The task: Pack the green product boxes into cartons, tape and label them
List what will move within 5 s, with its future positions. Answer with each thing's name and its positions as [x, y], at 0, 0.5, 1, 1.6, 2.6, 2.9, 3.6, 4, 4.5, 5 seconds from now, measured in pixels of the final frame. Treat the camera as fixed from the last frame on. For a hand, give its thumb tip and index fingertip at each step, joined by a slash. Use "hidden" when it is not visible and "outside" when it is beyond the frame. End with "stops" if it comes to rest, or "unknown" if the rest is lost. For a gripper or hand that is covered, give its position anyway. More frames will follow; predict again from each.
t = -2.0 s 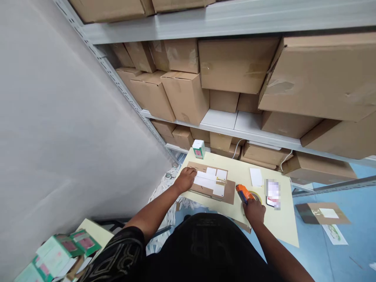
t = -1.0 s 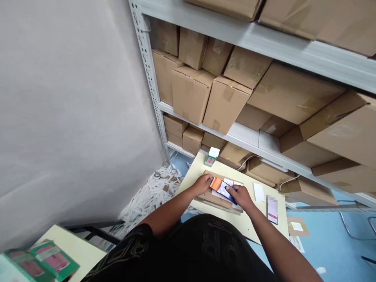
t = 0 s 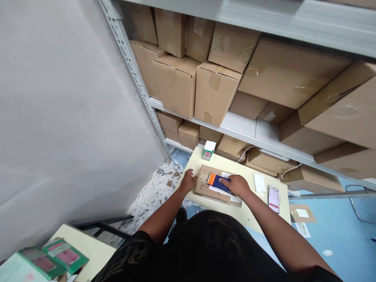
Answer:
small brown carton with white labels: [217, 186] [220, 186] [223, 186] [222, 186] [222, 191] [221, 194] [223, 193] stops
orange and blue tape dispenser: [219, 183] [220, 183] [265, 204] [247, 215] [256, 205] stops
left hand: [196, 174]/[196, 171] [206, 172]/[203, 163] [207, 173]/[204, 163] [206, 172]/[203, 163] [200, 198]/[202, 185] [205, 183]/[203, 181] [197, 184]/[194, 181] [196, 183]/[183, 173] [202, 185]/[205, 182] [207, 198]/[212, 171]
right hand: [219, 179]/[227, 186] [219, 178]/[227, 184] [264, 196]/[271, 208] [251, 204]/[251, 216] [244, 202]/[240, 200] [243, 195]/[239, 196] [248, 204]/[250, 200] [248, 205]/[247, 203] [250, 206]/[259, 215] [241, 205]/[244, 209]

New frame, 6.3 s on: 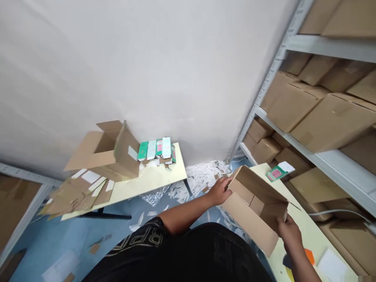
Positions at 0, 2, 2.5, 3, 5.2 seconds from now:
small brown carton with white labels: [256, 208] [134, 175] [131, 175] [133, 176] [282, 182]
crumpled printed paper wad: hidden hidden hidden [105, 141] [267, 183]
right hand: [273, 214]/[273, 212] [164, 171]/[171, 170] [163, 175]/[168, 173] [161, 173]/[165, 172] [304, 222]/[304, 229]

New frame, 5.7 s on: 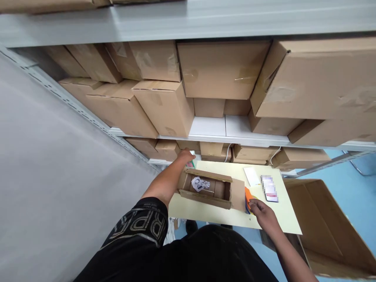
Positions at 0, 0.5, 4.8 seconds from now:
green product box: [196, 168] [207, 177] hidden
right hand: [250, 204]/[248, 203] [230, 190]/[230, 185] unknown

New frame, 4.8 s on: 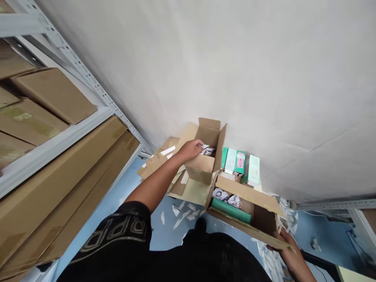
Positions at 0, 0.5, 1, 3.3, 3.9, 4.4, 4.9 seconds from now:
small brown carton with white labels: hidden hidden [225, 203] outside outside outside outside
green product box: hidden hidden [219, 208] outside outside outside outside
crumpled printed paper wad: hidden hidden [217, 197] outside outside outside outside
crumpled printed paper wad: [207, 150] [206, 149] [205, 148] outside outside outside outside

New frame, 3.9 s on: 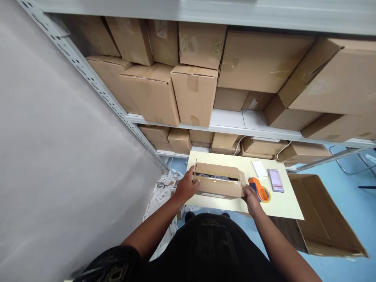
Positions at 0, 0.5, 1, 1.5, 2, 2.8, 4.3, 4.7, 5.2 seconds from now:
orange and blue tape dispenser: [258, 190] [258, 190] [258, 190] [258, 190] [258, 190] [258, 190] [219, 173] [215, 174] [219, 178]
crumpled printed paper wad: [211, 196] [213, 191] [216, 186] [216, 186] [216, 186] hidden hidden hidden hidden
left hand: [197, 181]/[193, 166] [204, 182]/[205, 182] [204, 192]/[213, 169] [204, 184]/[201, 163] [211, 192]/[209, 172] [202, 175]/[203, 166] [204, 166]/[209, 171] [201, 167]/[201, 173] [188, 174]/[189, 178]
right hand: [244, 186]/[243, 185] [247, 188]/[248, 183] [251, 184]/[250, 179] [238, 188]/[234, 176] [231, 187]/[230, 167] [235, 189]/[238, 179] [221, 170]/[228, 177] [216, 170]/[222, 176] [219, 172]/[227, 178]

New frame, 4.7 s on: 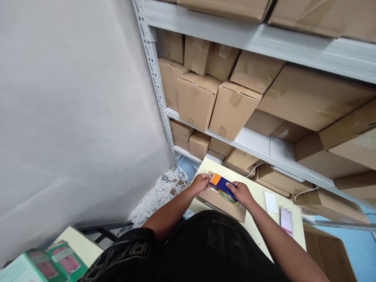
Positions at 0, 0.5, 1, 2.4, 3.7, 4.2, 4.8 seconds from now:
small brown carton with white labels: [221, 199] [221, 197] hidden [227, 196] [228, 200] [229, 203] [234, 207]
orange and blue tape dispenser: [223, 187] [227, 192] [228, 190] [230, 190] [230, 194] [230, 193] [234, 193]
left hand: [213, 176]/[211, 181] [198, 177]/[197, 181] unknown
right hand: [226, 184]/[231, 192] [229, 187]/[236, 196] [230, 186]/[235, 196] [230, 188]/[230, 192] [235, 199]/[233, 190] [237, 198]/[236, 190] [238, 196]/[237, 193]

